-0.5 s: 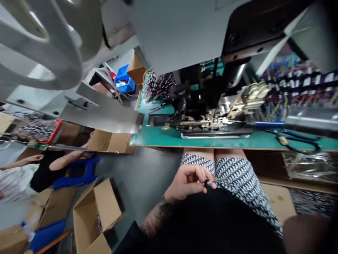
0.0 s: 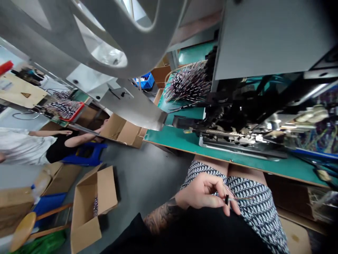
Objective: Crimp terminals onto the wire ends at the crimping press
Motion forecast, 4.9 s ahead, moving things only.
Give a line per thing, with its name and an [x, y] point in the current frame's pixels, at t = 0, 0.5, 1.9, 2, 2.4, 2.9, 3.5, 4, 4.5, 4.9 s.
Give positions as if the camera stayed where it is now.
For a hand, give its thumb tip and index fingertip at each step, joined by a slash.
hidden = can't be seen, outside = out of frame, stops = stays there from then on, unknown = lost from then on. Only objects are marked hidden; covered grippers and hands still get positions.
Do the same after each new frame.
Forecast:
short black multi-wire cable: [230, 200] [222, 166] [242, 153] [242, 153] [242, 152] [240, 151] [241, 152] [239, 151] [241, 155] [242, 152]
left hand: [233, 207]/[221, 198] [221, 173]/[217, 175] [234, 156]/[236, 159] [234, 155]/[237, 159] [235, 153]/[237, 157] [234, 153]/[235, 157] [232, 153]/[234, 158] [232, 152]/[234, 155] [234, 155]/[234, 159] [234, 151]/[235, 156]

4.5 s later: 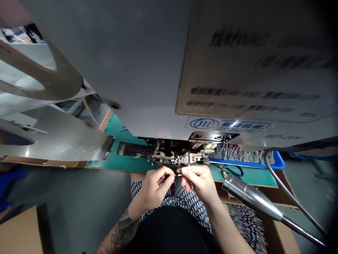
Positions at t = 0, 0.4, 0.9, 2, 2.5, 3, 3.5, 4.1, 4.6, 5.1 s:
short black multi-wire cable: [176, 176] [177, 173] [176, 170] [177, 172] [177, 171] [176, 176] [177, 173] [179, 183] [172, 185] hidden
left hand: [173, 176]/[173, 180] [172, 172]/[174, 177] [171, 171]/[172, 173] [174, 172]/[173, 178] [173, 171]/[174, 176] [174, 171]/[173, 179] [173, 170]/[175, 175] [175, 183]/[175, 187] [175, 190]/[169, 190] [179, 194]/[179, 194]
right hand: [180, 167]/[178, 177] [183, 162]/[180, 172] [182, 160]/[180, 175] [184, 161]/[180, 171] [183, 160]/[178, 169] [183, 165]/[180, 171] [182, 161]/[181, 171] [186, 177]/[184, 177] [171, 205]/[171, 192] [225, 181]/[225, 179]

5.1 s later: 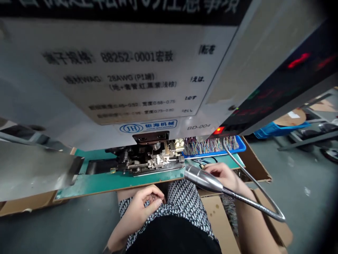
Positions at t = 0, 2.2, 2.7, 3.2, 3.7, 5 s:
short black multi-wire cable: hidden [105, 197] [155, 191] [156, 177] stops
left hand: [162, 198]/[163, 199] [104, 200]/[101, 206] [148, 199]/[150, 197] [150, 183]/[154, 186] [150, 187]/[154, 189] [150, 180]/[154, 180]
right hand: [195, 173]/[199, 171] [179, 186]/[179, 187] [155, 180]/[157, 187] [162, 169]/[158, 173] [157, 173]/[158, 181] [154, 166]/[158, 182]

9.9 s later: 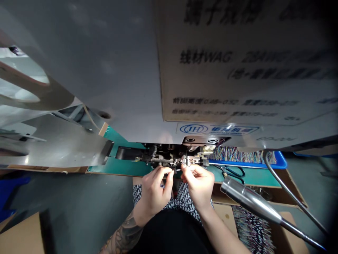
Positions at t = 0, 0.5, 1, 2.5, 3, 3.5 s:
short black multi-wire cable: [177, 171] [177, 176] [166, 187] hidden hidden hidden
left hand: [170, 173]/[173, 174] [172, 179]/[173, 181] [165, 184]/[167, 187] [127, 153]/[125, 152] unknown
right hand: [181, 163]/[183, 177] [181, 168]/[182, 178] [162, 217]/[164, 195] unknown

